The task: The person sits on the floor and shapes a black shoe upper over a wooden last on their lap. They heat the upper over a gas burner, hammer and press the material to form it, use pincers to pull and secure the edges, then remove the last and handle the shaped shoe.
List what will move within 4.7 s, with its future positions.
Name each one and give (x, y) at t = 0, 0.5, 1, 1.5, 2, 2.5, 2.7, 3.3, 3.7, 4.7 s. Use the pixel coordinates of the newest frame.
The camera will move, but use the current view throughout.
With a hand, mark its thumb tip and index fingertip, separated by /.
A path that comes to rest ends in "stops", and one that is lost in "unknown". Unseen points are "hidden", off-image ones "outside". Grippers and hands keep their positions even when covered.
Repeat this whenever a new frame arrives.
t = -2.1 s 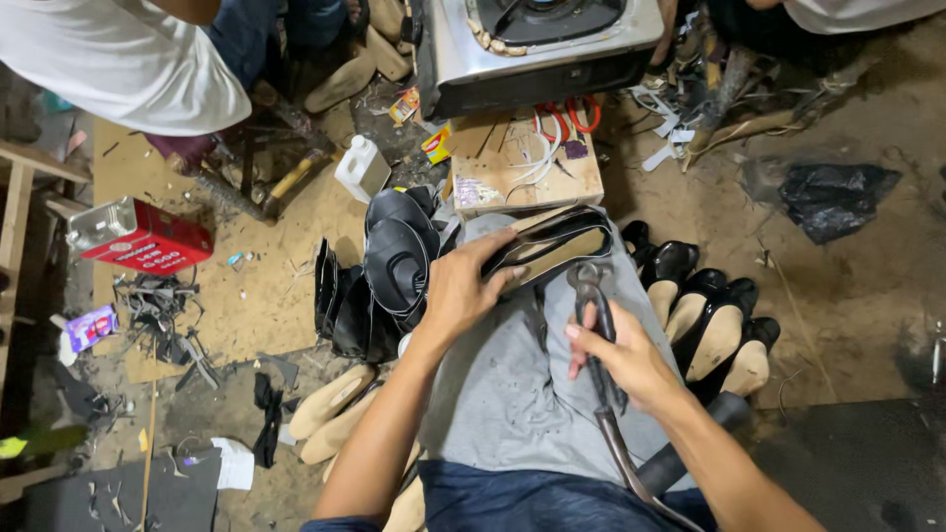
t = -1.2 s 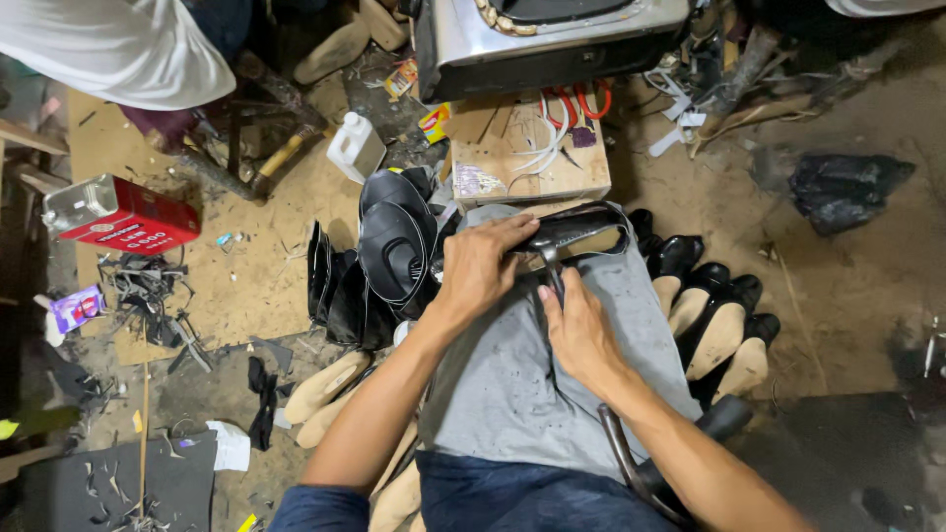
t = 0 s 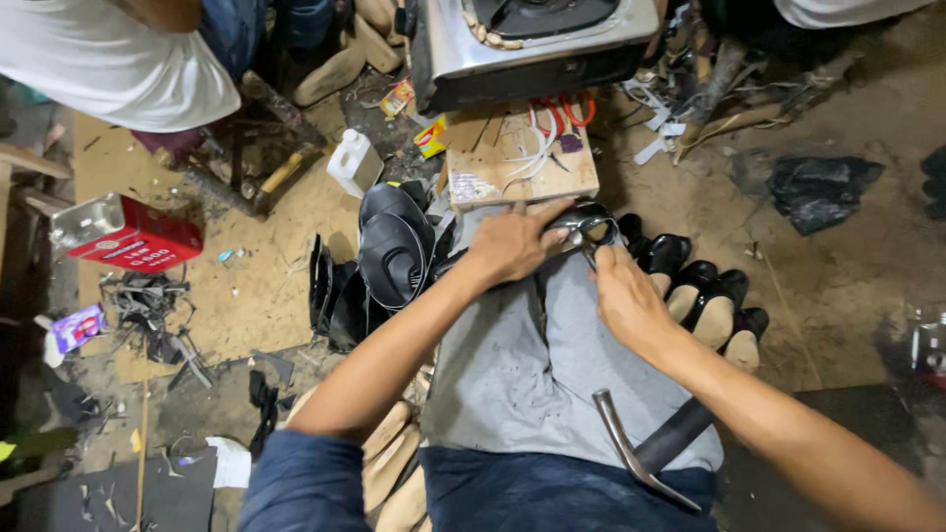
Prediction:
black shoe upper on wooden last: (544, 241) (548, 228) (552, 235) (563, 246) (562, 242) (552, 236) (554, 236) stops
metal pincers: (594, 260) (611, 247) (585, 325) (566, 315) (555, 302) (545, 304) (545, 303) (568, 302) (559, 299) (562, 403)
left hand: (555, 241)/(555, 201) (580, 217)/(579, 189) (576, 243)/(572, 196) (513, 300)/(524, 248) (518, 296)/(529, 244) (512, 290)/(516, 237) (513, 260)/(513, 229) (529, 259)/(529, 220) (530, 258)/(527, 219) (544, 249)/(530, 212)
right hand: (602, 279)/(604, 264) (608, 268)/(616, 255) (572, 335)/(571, 331) (549, 325)/(543, 323) (546, 323)/(561, 315) (547, 314)/(557, 307) (553, 313)/(550, 302) (574, 314)/(570, 299) (563, 305)/(567, 295) (556, 429)/(560, 411)

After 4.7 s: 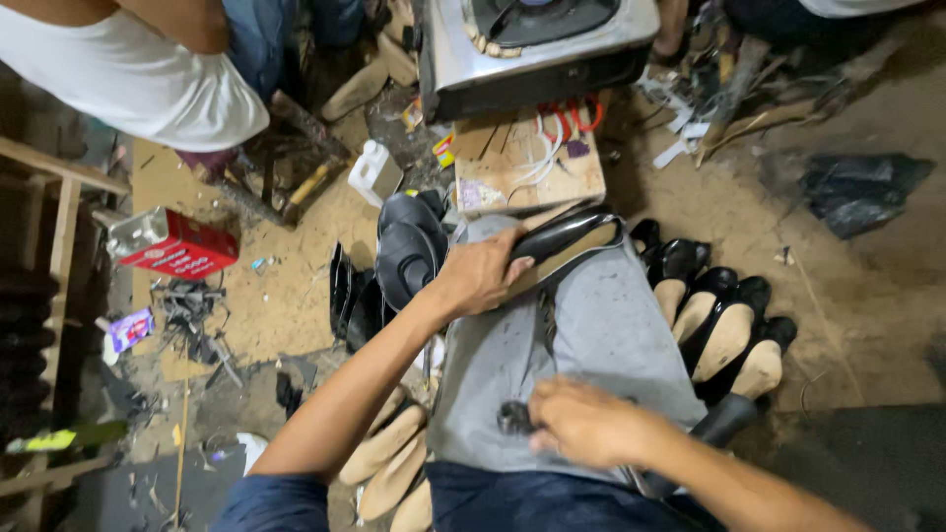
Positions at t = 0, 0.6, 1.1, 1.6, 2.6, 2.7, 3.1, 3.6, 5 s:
black shoe upper on wooden last: (550, 245) (550, 258) (574, 265) (573, 257) (578, 256) (577, 258) (573, 259) (570, 261) (583, 256)
metal pincers: (550, 420) (566, 430) stops
hammer with black handle: (692, 451) (682, 496) (724, 393) (552, 296) (564, 332) (585, 323) (586, 305) (620, 293) (558, 363)
left hand: (533, 261)/(521, 224) (510, 315)/(500, 254) (534, 311)/(527, 267) (527, 310)/(519, 270) (537, 309)/(528, 278) (536, 309)/(526, 271) (536, 308)/(527, 272) (534, 308)/(526, 274) (543, 311)/(529, 273)
right hand: (542, 447)/(548, 428) (711, 505)/(670, 452) (791, 442)/(748, 373) (556, 327)/(563, 312) (552, 333)/(557, 320) (569, 317)/(569, 316) (577, 323)/(584, 314) (602, 304)/(610, 300) (547, 346)/(555, 334)

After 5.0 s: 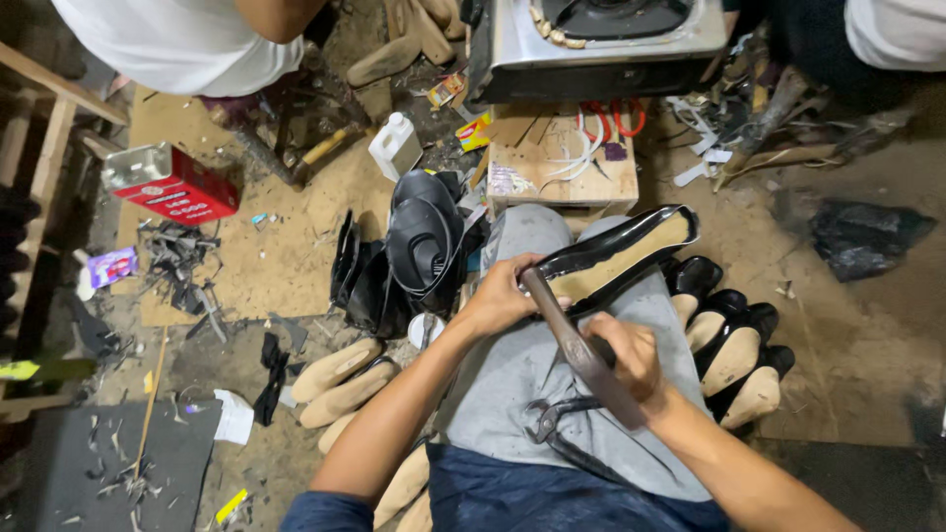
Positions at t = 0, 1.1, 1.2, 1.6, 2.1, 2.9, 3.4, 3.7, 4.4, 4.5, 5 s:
black shoe upper on wooden last: (609, 259) (603, 246) (601, 246) (602, 276) (536, 291) (701, 79) outside outside outside stops
hammer with black handle: (591, 352) (597, 319) (594, 320) (679, 394) stops
left hand: (564, 306)/(552, 268) (538, 293)/(548, 243) (535, 296)/(548, 245) (513, 308)/(543, 270) (487, 282)/(521, 260) (548, 267)/(571, 252) (554, 280)/(577, 264) stops
right hand: (572, 337)/(582, 326) (582, 336)/(589, 324) (583, 343)/(591, 333) (712, 340)/(722, 311) (595, 329)/(597, 315) (763, 99)/(678, 101) outside outside outside outside outside

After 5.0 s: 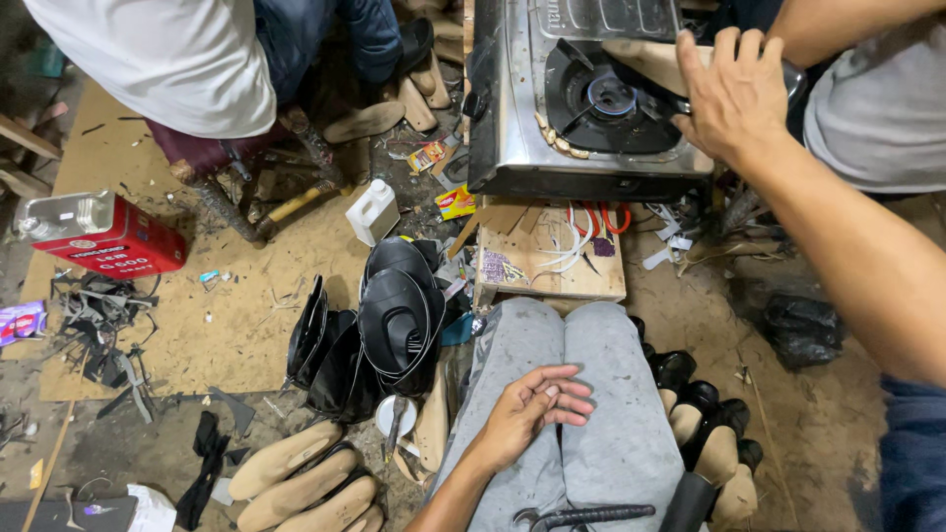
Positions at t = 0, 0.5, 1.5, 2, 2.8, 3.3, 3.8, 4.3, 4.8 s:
black shoe upper on wooden last: (677, 71) (669, 74) (595, 407) (602, 408) (594, 466) (582, 500) (550, 353) (564, 429) (566, 415)
metal pincers: (573, 516) (573, 516) (573, 516) (573, 516) (573, 516) (573, 516) outside (684, 484) (654, 481)
left hand: (554, 386)/(576, 370) (553, 388)/(575, 370) (592, 372)/(559, 299) (599, 440)/(596, 348) (602, 484)/(580, 400) (594, 504)/(566, 438) (575, 369)/(530, 291) (614, 434)/(609, 365) (616, 436)/(621, 372)
right hand: (674, 125)/(700, 33) (660, 125)/(700, 36) (645, 417)/(589, 380) (601, 449)/(628, 364) (590, 517)/(614, 437) outside/(655, 459) outside/(560, 527) (701, 481)/(688, 455) (635, 469)/(653, 466)

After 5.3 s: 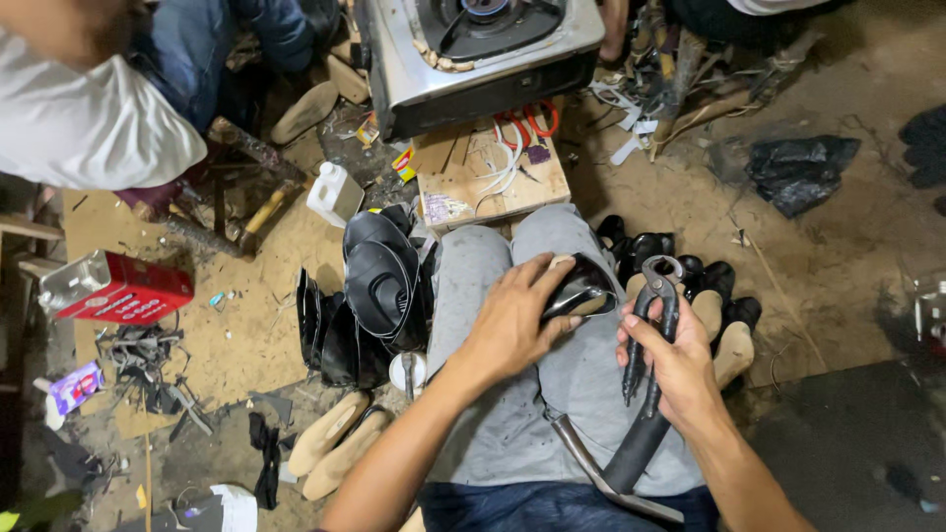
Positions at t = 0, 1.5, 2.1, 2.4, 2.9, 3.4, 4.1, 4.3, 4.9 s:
black shoe upper on wooden last: (550, 301) (503, 317) (499, 315) (500, 321) (495, 322) (495, 320) (522, 296) (502, 352) (511, 379)
metal pincers: (650, 322) (549, 452) stops
left hand: (573, 321)/(567, 258) (555, 277)/(545, 251) (549, 328)/(566, 284) (552, 330)/(574, 285) (547, 335)/(563, 297) (546, 335)/(550, 285) (537, 324)/(475, 260) (517, 366)/(463, 291) (524, 394)/(456, 324)
right hand: (630, 319)/(650, 317) (560, 261)/(552, 243) (591, 264)/(553, 249) (585, 261)/(547, 256) (574, 276)/(542, 265) (572, 287)/(549, 269) (525, 336)/(564, 236) (523, 385)/(552, 304) (535, 422)/(595, 318)

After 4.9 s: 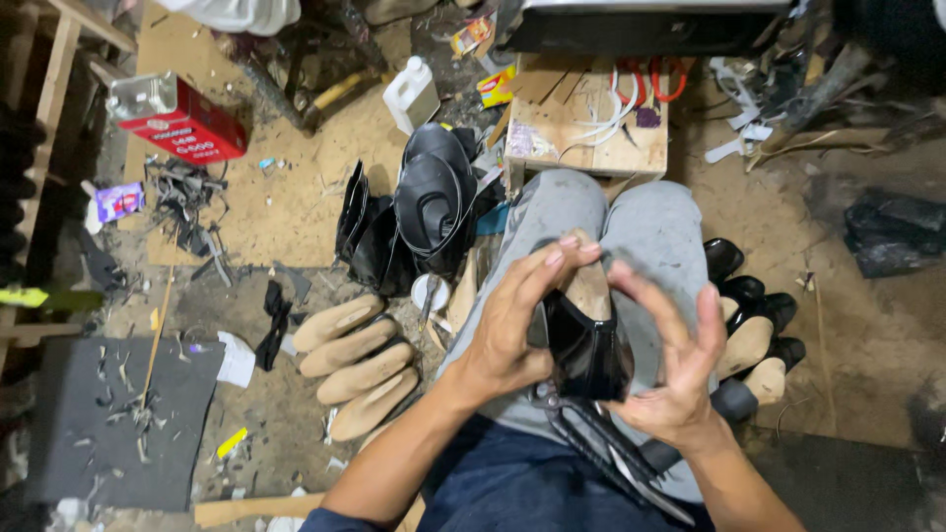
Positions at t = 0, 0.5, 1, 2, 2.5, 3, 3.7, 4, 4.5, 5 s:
black shoe upper on wooden last: (582, 325) (697, 134) outside (567, 265) (646, 228) (663, 228) (651, 243) (639, 274) (625, 287) (632, 280)
metal pincers: (588, 434) (588, 434) (588, 434) (588, 434) (537, 408) (689, 358) (746, 233) (728, 294) (731, 271) (721, 268)
left hand: (588, 345)/(562, 244) (598, 247)/(585, 191) (584, 271)/(598, 246) (558, 201)/(552, 170) (673, 256)/(692, 165) (689, 233)/(683, 186) (678, 237)/(701, 198) (674, 231)/(712, 199) (678, 232)/(708, 194) (691, 228)/(720, 195)
right hand: (580, 378)/(703, 293) (716, 195)/(657, 172) outside (610, 306)/(566, 312) (529, 429)/(530, 397) (695, 391)/(657, 350) (715, 234)/(738, 232) (732, 348)/(733, 307) (708, 289)/(733, 283) (698, 285)/(725, 282)

